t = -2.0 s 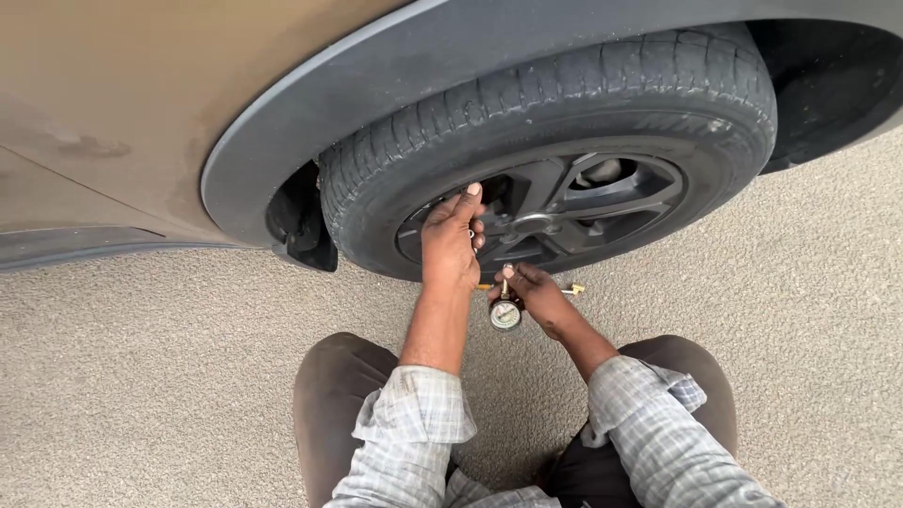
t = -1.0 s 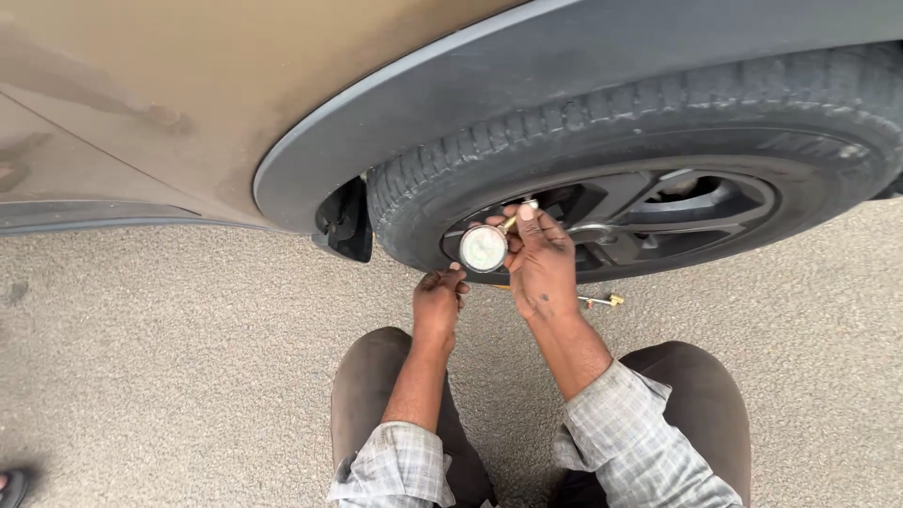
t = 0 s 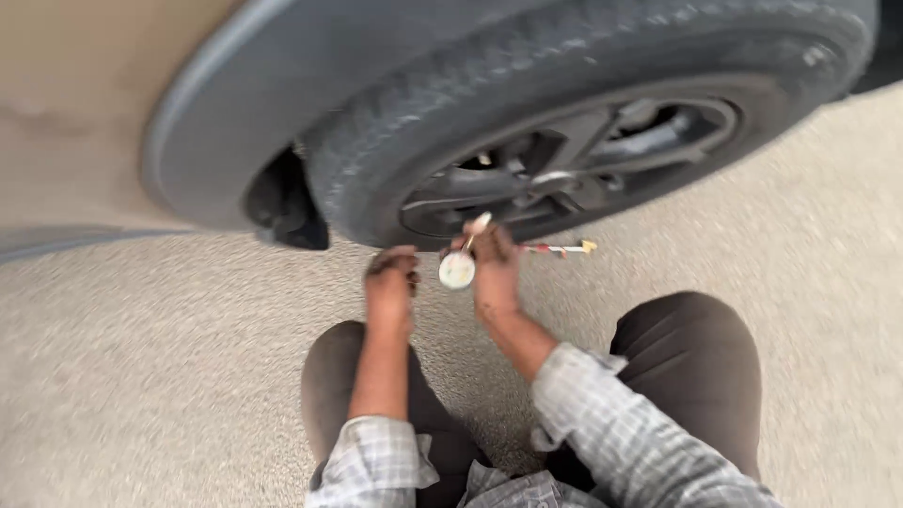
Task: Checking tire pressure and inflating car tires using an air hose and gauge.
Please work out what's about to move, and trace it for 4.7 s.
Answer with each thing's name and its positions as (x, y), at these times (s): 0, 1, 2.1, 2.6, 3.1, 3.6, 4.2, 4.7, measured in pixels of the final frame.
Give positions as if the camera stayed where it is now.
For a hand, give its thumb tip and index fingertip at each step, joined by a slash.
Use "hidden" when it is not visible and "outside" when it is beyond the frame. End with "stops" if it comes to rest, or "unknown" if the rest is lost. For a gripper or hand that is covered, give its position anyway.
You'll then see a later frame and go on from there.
round dial tire pressure gauge: (457, 270) (523, 283) (571, 274) (569, 256) (564, 248) (568, 240) (571, 230) (571, 230)
yellow air hose with metal inflator nozzle: (543, 248) (524, 256) (553, 252) (566, 248) (560, 238) (558, 224) (555, 220) (548, 216)
left hand: (408, 260)/(414, 250) (468, 286)/(460, 314) (580, 402)/(568, 401) (503, 207)/(457, 160) (493, 185)/(465, 156) (492, 184)/(469, 156) stops
right hand: (475, 230)/(469, 230) (534, 247)/(530, 251) (539, 276)/(550, 226) (530, 269)/(522, 211) (525, 262)/(518, 206) (527, 255)/(516, 208) (526, 255)/(512, 210) (527, 254)/(523, 241)

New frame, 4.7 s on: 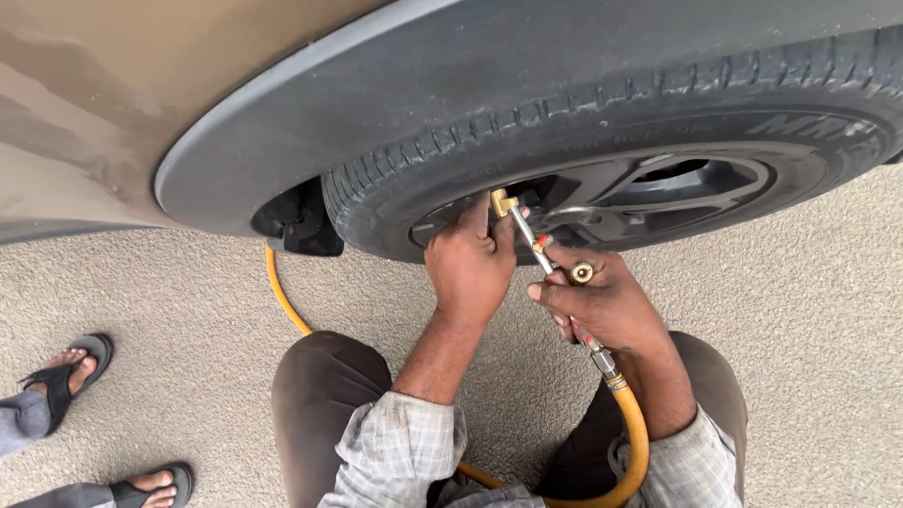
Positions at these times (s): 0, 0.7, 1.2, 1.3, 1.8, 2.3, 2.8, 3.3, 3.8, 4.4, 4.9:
round dial tire pressure gauge: (583, 274) (588, 272) (589, 270) (588, 271) (570, 301) (499, 288) (450, 246) (451, 248) (566, 272) (583, 344) (596, 329)
yellow air hose with metal inflator nozzle: (552, 272) (553, 270) (554, 271) (552, 272) (542, 294) (464, 346) (477, 361) (481, 360) (485, 344) (548, 312) (562, 289)
left hand: (506, 219)/(491, 189) (510, 217)/(491, 188) (509, 217)/(491, 191) (508, 217)/(491, 190) (505, 235)/(486, 206) (433, 289)/(420, 276) (469, 310)/(467, 287) (475, 309)/(475, 285) (477, 288)/(478, 258) (513, 248)/(496, 211) (513, 225)/(485, 189)
right hand: (534, 293)/(533, 277) (535, 293)/(528, 247) (535, 291)/(529, 256) (533, 291)/(527, 252) (525, 311)/(523, 298) (517, 243)/(507, 241) (492, 198)/(476, 207) (491, 200)/(473, 205) (540, 271)/(555, 267) (567, 354)/(560, 357) (588, 329)/(576, 346)

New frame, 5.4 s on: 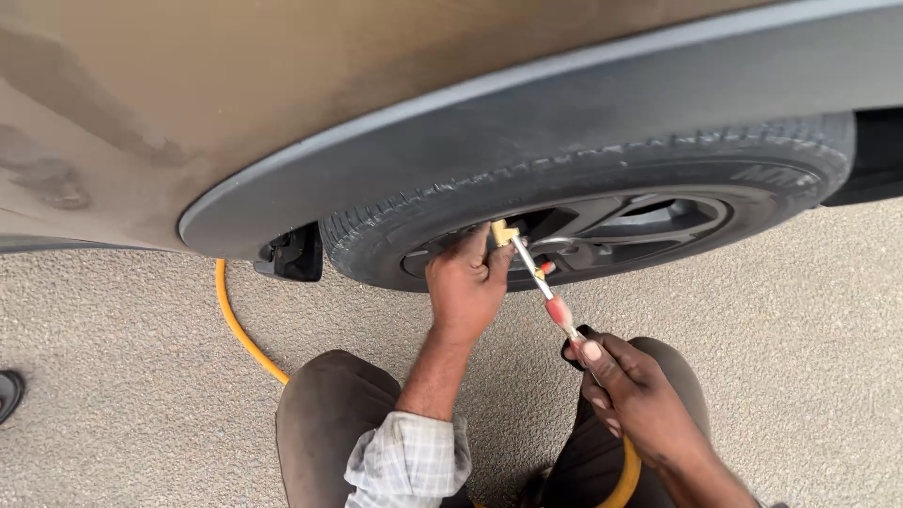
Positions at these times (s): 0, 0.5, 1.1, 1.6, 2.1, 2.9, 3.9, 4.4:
round dial tire pressure gauge: (578, 341) (578, 330) (573, 333) (575, 333) (574, 354) (540, 363) (449, 269) (448, 270)
yellow air hose with metal inflator nozzle: (557, 309) (556, 306) (555, 306) (556, 307) (553, 334) (395, 370) (427, 373) (427, 373)
left hand: (508, 245)/(494, 216) (508, 244)/(496, 213) (508, 245)/(495, 213) (506, 245)/(493, 214) (515, 275)/(511, 243) (465, 351)/(460, 349) (454, 321)/(442, 326) (445, 318)/(447, 315)
right hand: (589, 346)/(567, 359) (586, 345)/(566, 358) (587, 343)/(568, 358) (583, 341)/(566, 357) (573, 373)/(557, 374) (543, 340)/(552, 334) (512, 222)/(472, 231) (513, 222)/(473, 231)

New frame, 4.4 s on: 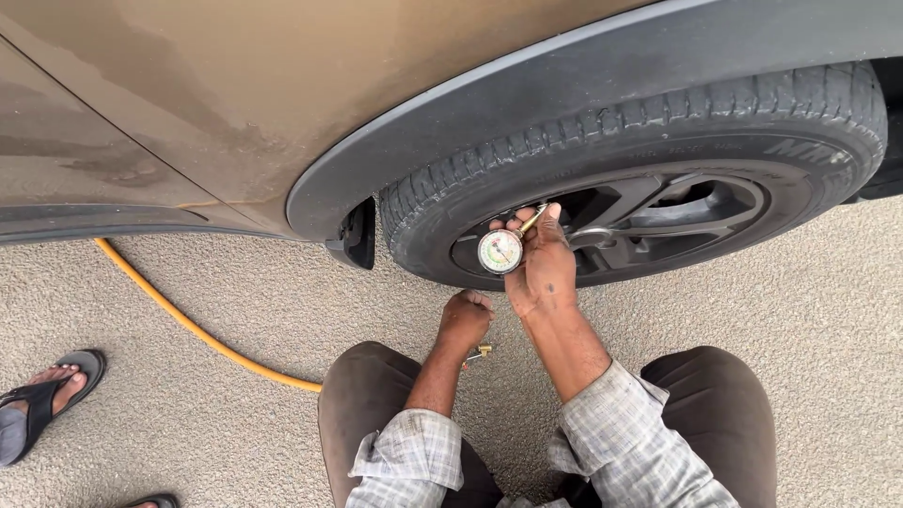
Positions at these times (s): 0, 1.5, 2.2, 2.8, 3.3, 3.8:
round dial tire pressure gauge: (499, 251) hidden (521, 315) (517, 320) (578, 377) (571, 381)
left hand: (487, 311)/(489, 308) (500, 298)/(501, 295) (491, 288)/(491, 290) (491, 285)/(488, 279) (540, 230)/(547, 220) (544, 218)/(539, 211)
right hand: (560, 208)/(523, 216) outside (538, 275)/(549, 219) (534, 279)/(533, 227) (574, 337)/(558, 326) (554, 348)/(545, 340)

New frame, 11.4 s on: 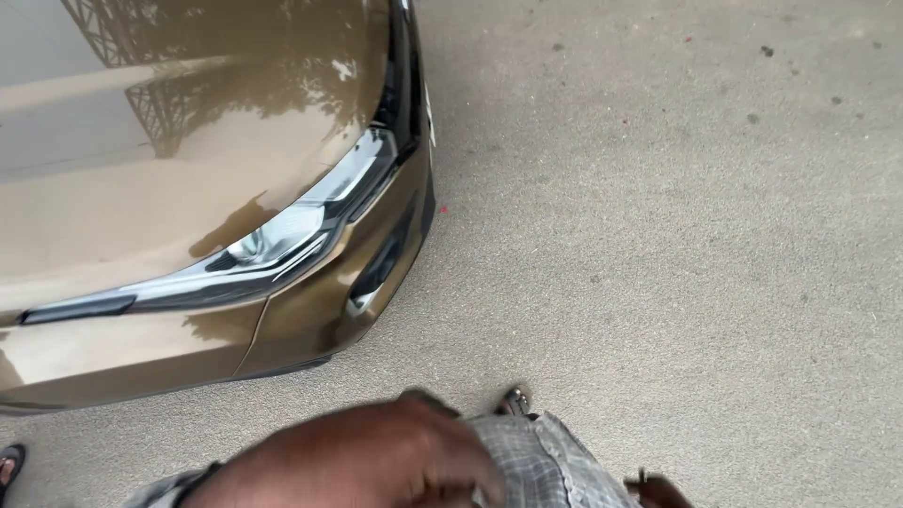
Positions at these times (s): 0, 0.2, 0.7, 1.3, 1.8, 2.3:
round dial tire pressure gauge: hidden (648, 341) (631, 126) outside outside hidden
left hand: (502, 496)/(509, 469) (574, 302)/(575, 300) outside outside outside outside
right hand: (628, 465)/(639, 477) (623, 308)/(625, 320) unknown

